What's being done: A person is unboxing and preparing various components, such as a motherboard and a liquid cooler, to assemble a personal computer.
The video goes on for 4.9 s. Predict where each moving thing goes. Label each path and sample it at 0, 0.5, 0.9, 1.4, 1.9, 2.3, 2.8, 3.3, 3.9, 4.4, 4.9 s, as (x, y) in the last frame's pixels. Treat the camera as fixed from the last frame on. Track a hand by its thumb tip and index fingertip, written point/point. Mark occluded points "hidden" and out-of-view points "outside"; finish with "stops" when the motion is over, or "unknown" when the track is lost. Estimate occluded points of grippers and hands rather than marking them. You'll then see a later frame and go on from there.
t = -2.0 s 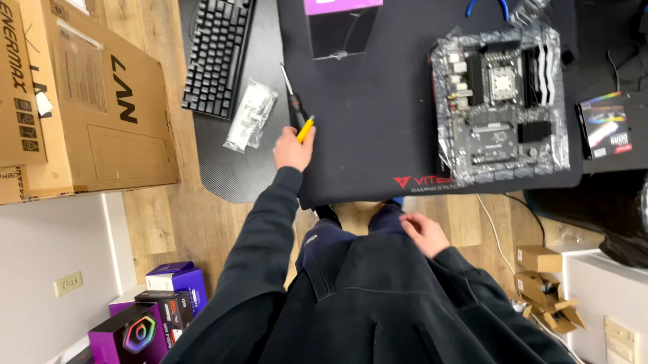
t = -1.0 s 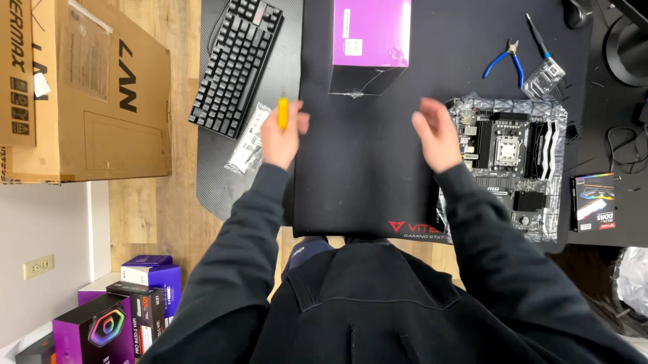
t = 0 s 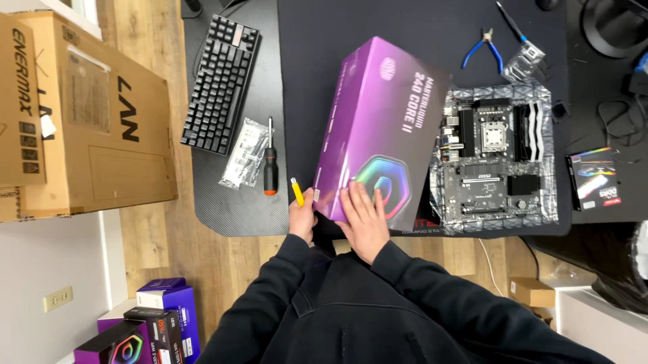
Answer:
yellow utility knife: (297, 193) (294, 215) (328, 213) (345, 207) (365, 167) (404, 93) (343, 89) (299, 86) (308, 102) stops
purple cooler box sleeve: (383, 133) (373, 143) (375, 144) (370, 142) (372, 142) (365, 136) (335, 94) (357, 153) (362, 142) (365, 151) (364, 148)
left hand: (311, 191)/(316, 194) (303, 210)/(309, 223) (333, 221)/(335, 212) (337, 219)/(345, 223) (362, 180)/(369, 185) (403, 106)/(407, 114) (396, 52)/(398, 53) (298, 92)/(298, 93) (361, 227)/(353, 192) (353, 245)/(355, 219) (359, 248)/(353, 251)
right hand: (334, 219)/(340, 190) (331, 233)/(329, 207) (413, 209)/(431, 187) (380, 218)/(416, 184) (379, 218)/(416, 182) (381, 220)/(416, 182) (385, 224)/(413, 183) (382, 226)/(411, 187) (362, 218)/(361, 186) (372, 251)/(377, 222) (366, 248)/(375, 250)

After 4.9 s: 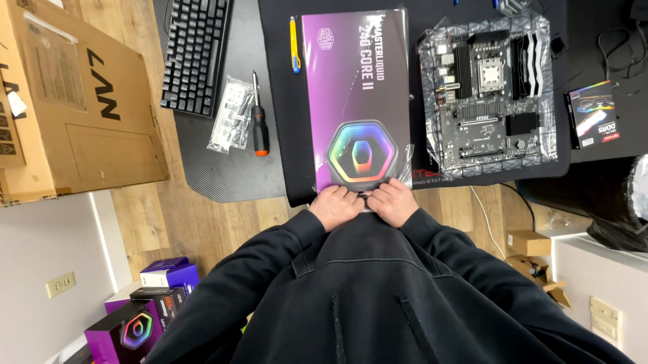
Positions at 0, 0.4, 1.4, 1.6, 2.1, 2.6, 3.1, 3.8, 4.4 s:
purple cooler box sleeve: (356, 101) (354, 109) (356, 114) (357, 114) (355, 112) (372, 123) (373, 113) (365, 127) (365, 127)
clear plastic shrink wrap: hidden hidden (358, 116) (359, 116) (357, 115) (370, 96) (372, 94) (335, 133) (354, 162)
left hand: (359, 202)/(353, 206) (355, 214)/(350, 214) (337, 220)/(340, 215) (333, 219)/(331, 216) (340, 206)/(318, 172) (311, 95)/(297, 77) (309, 73)/(290, 68) (274, 102)/(291, 122) (322, 170)/(316, 158)
right hand: (366, 202)/(375, 203) (372, 214)/(377, 215) (356, 212)/(358, 209) (373, 209)/(377, 198) (383, 206)/(399, 174) (425, 93)/(440, 51) (426, 113)/(442, 127) (351, 175)/(357, 174) (375, 163)/(380, 144)

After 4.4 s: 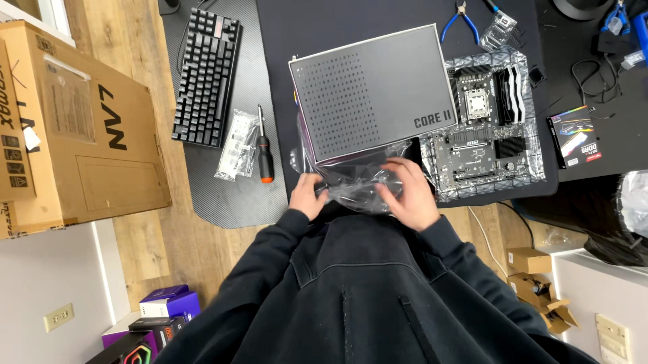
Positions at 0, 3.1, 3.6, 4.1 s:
clear plastic shrink wrap: (356, 184) (641, 333) outside outside
right hand: (377, 185)/(381, 167) outside outside outside

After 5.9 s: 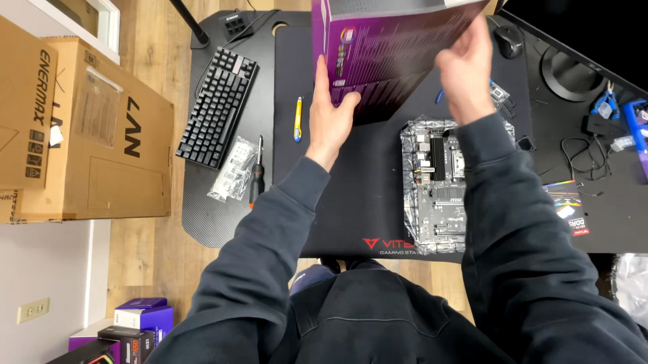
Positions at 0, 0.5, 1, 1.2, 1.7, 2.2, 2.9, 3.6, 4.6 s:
purple cooler box sleeve: (390, 56) (288, 72) (131, 98) (179, 88) (260, 74) (248, 75) stops
dark gray inner cooler box: hidden (384, 57) (384, 57) (384, 57) (384, 57) (384, 64) (367, 85) (349, 169) (344, 181)

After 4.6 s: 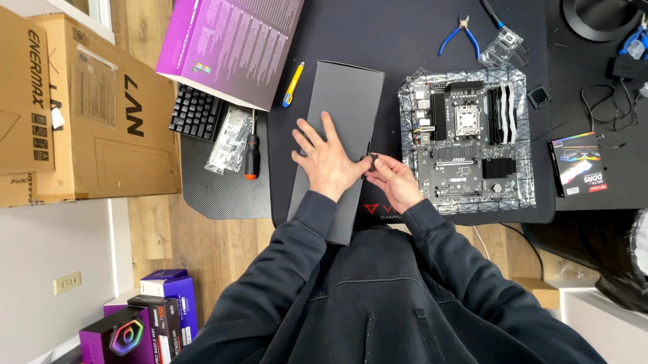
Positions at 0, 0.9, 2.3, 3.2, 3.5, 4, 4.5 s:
left hand: (373, 160)/(323, 113) (371, 158)/(323, 118) (257, 133)/(243, 144) (158, 126)/(133, 147) (182, 140)/(168, 150) (185, 142)/(170, 142) (247, 227)/(253, 221)
right hand: (379, 161)/(372, 154) (370, 167)/(365, 160) (346, 176)/(359, 162) (387, 174)/(389, 169) (381, 174)/(385, 169) (385, 172)/(388, 161) (349, 156)/(356, 162)

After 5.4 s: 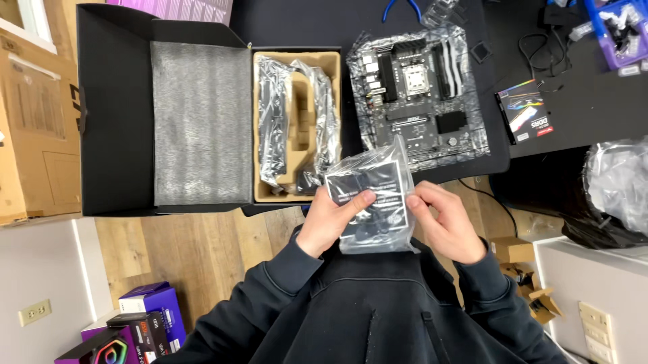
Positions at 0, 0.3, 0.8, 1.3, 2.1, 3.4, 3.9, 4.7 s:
clear zip bag of mounting hardware: (373, 200) (433, 243) (498, 245) (504, 245) (474, 230) (525, 239) (562, 197) outside
black bagged cooler manual: (369, 204) (426, 239) (490, 232) (495, 233) (465, 233) (529, 255) (541, 230) (531, 209)
left hand: (374, 194)/(373, 181) (433, 220)/(430, 208) (500, 261)/(487, 260) (508, 258)/(497, 267) (426, 230)/(426, 245) (482, 215)/(475, 233) (519, 138)/(498, 157) outside
right hand: (410, 196)/(413, 215) (463, 244)/(468, 260) (490, 255)/(494, 274) (510, 248)/(506, 274) (510, 231)/(518, 258) (551, 250)/(548, 261) (602, 261)/(589, 259) (569, 220)/(564, 239)

